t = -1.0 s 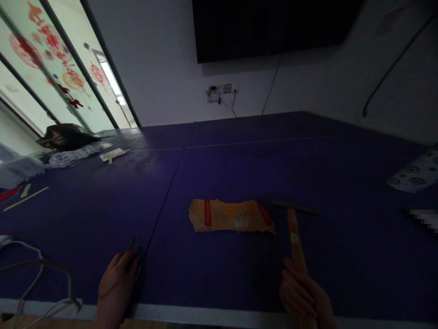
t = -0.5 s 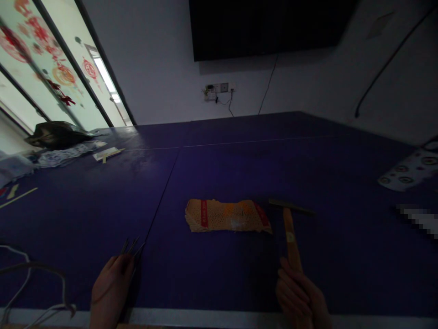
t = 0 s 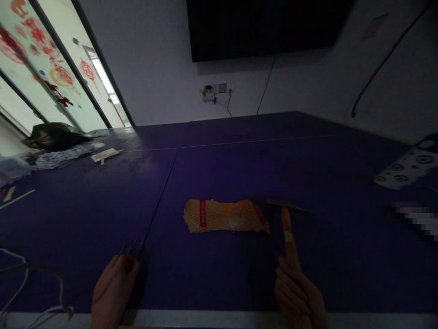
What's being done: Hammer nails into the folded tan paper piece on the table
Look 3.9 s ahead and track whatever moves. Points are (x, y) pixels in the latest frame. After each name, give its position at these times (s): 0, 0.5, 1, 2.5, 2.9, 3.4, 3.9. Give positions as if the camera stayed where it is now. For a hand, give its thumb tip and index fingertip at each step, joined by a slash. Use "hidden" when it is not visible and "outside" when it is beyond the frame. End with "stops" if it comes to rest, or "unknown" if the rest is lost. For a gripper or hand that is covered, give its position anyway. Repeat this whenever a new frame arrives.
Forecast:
wooden-handled hammer: (288, 236) (288, 236) (288, 236) (269, 233) stops
thin metal nail: hidden (164, 248) (173, 257) (237, 209) (238, 214) stops
left hand: (136, 261)/(135, 266) (159, 260)/(159, 260) (179, 259)/(178, 252) (238, 211)/(240, 213) (238, 212)/(239, 220) stops
right hand: (285, 269)/(290, 277) (284, 270)/(289, 277) (282, 269)/(288, 275) (270, 270)/(268, 272) stops

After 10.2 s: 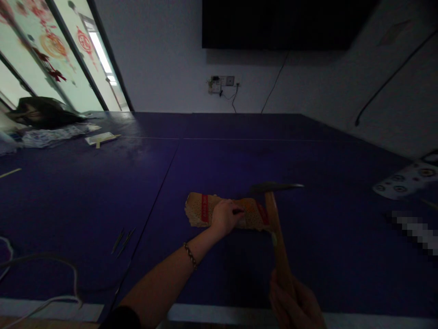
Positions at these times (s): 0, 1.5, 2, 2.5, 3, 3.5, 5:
thin metal nail: hidden hidden hidden hidden (174, 251) (155, 241) (193, 239)
left hand: (243, 213)/(243, 211) (114, 260)/(115, 258) (120, 257)/(122, 259) (120, 254)/(120, 247) (181, 251)/(182, 251) (156, 246)/(156, 243) (193, 251)/(193, 242)

